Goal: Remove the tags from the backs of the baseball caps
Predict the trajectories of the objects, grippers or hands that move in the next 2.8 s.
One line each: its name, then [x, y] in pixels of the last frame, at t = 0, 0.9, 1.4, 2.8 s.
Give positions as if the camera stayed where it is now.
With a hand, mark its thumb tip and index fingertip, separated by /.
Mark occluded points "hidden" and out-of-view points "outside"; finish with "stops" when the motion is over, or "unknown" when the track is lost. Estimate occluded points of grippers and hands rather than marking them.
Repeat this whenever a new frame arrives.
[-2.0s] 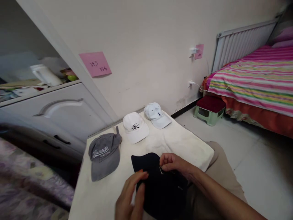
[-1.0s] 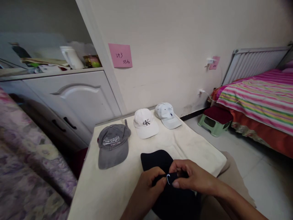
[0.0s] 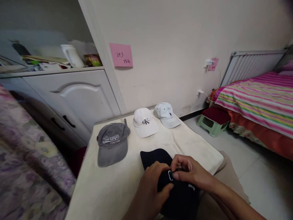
left hand: [167, 185]/[172, 175] [166, 178]/[172, 175] [167, 181]/[173, 177] [168, 178]/[168, 183]
right hand: [172, 179]/[174, 173] [174, 173]/[172, 174] [171, 174]/[173, 171] [172, 184]/[177, 181]

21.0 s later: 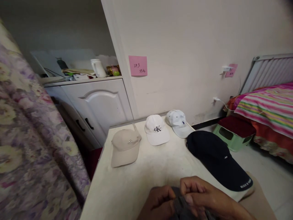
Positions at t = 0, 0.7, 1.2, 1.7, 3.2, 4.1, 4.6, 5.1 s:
gray baseball cap with white lettering: [182, 208] [180, 208] [178, 209] [178, 208] [179, 214] [180, 215] [184, 218] [185, 216]
left hand: [184, 205]/[178, 214] [183, 205]/[176, 216] [182, 206]/[176, 216] [170, 192]/[174, 209] [188, 205]/[190, 211] [185, 206]/[188, 205] [185, 204]/[185, 208] [184, 203]/[179, 204]
right hand: [184, 203]/[185, 204] [182, 201]/[186, 202] [181, 200]/[183, 201] [181, 191]/[181, 195] [178, 209]/[178, 204] [178, 201]/[176, 201] [181, 195]/[187, 195] [179, 196]/[185, 192]

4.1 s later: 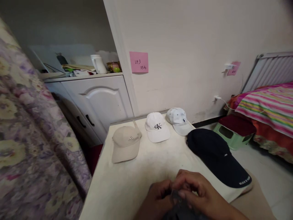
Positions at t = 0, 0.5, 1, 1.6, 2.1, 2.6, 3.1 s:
gray baseball cap with white lettering: [179, 208] [183, 212] [184, 210] [184, 211] [184, 213] [185, 214] [183, 212]
left hand: [184, 200]/[188, 199] [185, 199]/[184, 202] [183, 198]/[178, 199] [184, 202]/[174, 195] [181, 204]/[176, 194] [184, 210]/[179, 198] [179, 199]/[173, 190]
right hand: [178, 195]/[176, 196] [181, 190]/[187, 190] [178, 191]/[184, 187] [181, 191]/[185, 190] [182, 196]/[185, 193] [189, 201]/[187, 195] [182, 198]/[175, 180]

